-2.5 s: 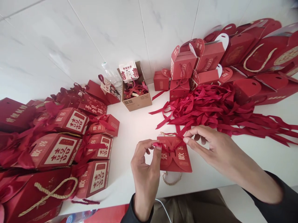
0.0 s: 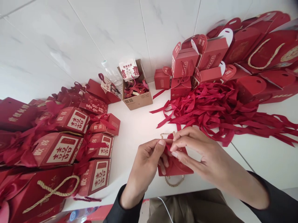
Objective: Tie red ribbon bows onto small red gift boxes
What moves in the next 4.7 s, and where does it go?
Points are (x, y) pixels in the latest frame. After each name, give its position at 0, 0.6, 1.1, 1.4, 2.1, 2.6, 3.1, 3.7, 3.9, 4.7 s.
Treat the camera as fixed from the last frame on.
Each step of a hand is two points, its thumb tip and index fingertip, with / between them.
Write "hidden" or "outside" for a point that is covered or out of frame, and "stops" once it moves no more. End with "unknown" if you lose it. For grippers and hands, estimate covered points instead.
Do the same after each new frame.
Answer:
red satin ribbon: (169, 145) (166, 151) (168, 150) (170, 150) (171, 155) (170, 156) (170, 154) stops
left hand: (167, 139)/(175, 148) (172, 153)/(169, 146) (163, 152)/(172, 150) (164, 159)/(175, 157) (162, 166)/(169, 165) (166, 169)/(173, 164) (165, 172)/(173, 170) (159, 164)/(161, 162) (160, 166)/(164, 167) (167, 177)/(176, 174)
right hand: (176, 148)/(173, 152) (175, 149)/(165, 135) (173, 147)/(168, 145) (172, 150)/(171, 154) (175, 137)/(176, 140) (167, 139)/(168, 141) (170, 132)/(170, 137) (178, 142)/(174, 132) (186, 145)/(181, 142) (179, 151)/(180, 154)

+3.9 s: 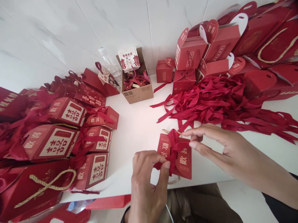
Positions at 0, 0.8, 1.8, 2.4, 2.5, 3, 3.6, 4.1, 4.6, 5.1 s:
left hand: (161, 162)/(165, 164) (168, 174)/(178, 171) (160, 170)/(166, 169) (160, 169)/(168, 168) (160, 169)/(167, 167) (159, 168)/(166, 168) (157, 172)/(165, 174) (161, 165)/(167, 162) (163, 164)/(166, 162) (162, 160)/(165, 154)
right hand: (189, 142)/(183, 138) (183, 148)/(183, 151) (183, 151)/(178, 142) (192, 198)/(184, 194) (186, 158)/(178, 155) (179, 141)/(179, 148) (182, 140)/(181, 145) (176, 143)/(179, 148) (188, 137)/(188, 141) (184, 145)/(188, 151)

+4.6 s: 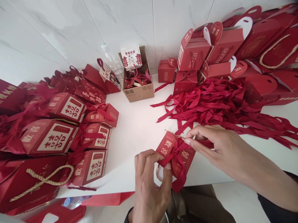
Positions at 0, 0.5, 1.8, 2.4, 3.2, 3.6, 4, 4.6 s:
red satin ribbon: (176, 153) (176, 153) (175, 155) (175, 153) (174, 153) (173, 151) (175, 146) (172, 152)
left hand: (161, 163)/(165, 161) (160, 158)/(163, 153) (158, 158)/(165, 157) (160, 160)/(166, 155) (164, 157)/(166, 155) (165, 156)/(167, 151) (167, 148)/(173, 142) (160, 158)/(162, 154)
right hand: (187, 137)/(187, 141) (183, 145)/(187, 151) (180, 153)/(178, 152) (185, 146)/(180, 148) (178, 136)/(179, 142) (181, 137)/(180, 140) (183, 138)/(176, 138) (179, 139)/(178, 143)

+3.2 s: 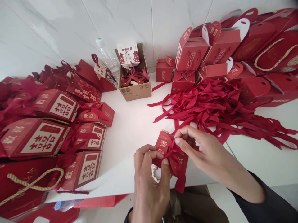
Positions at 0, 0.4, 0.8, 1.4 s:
red satin ribbon: (170, 154) (169, 152) (172, 147) (169, 153)
left hand: (160, 158)/(163, 156) (161, 158)/(163, 152) (163, 149)/(169, 142) (156, 159)/(158, 155)
right hand: (174, 137)/(175, 143) (178, 137)/(177, 140) (181, 139)/(173, 139) (175, 140)/(174, 144)

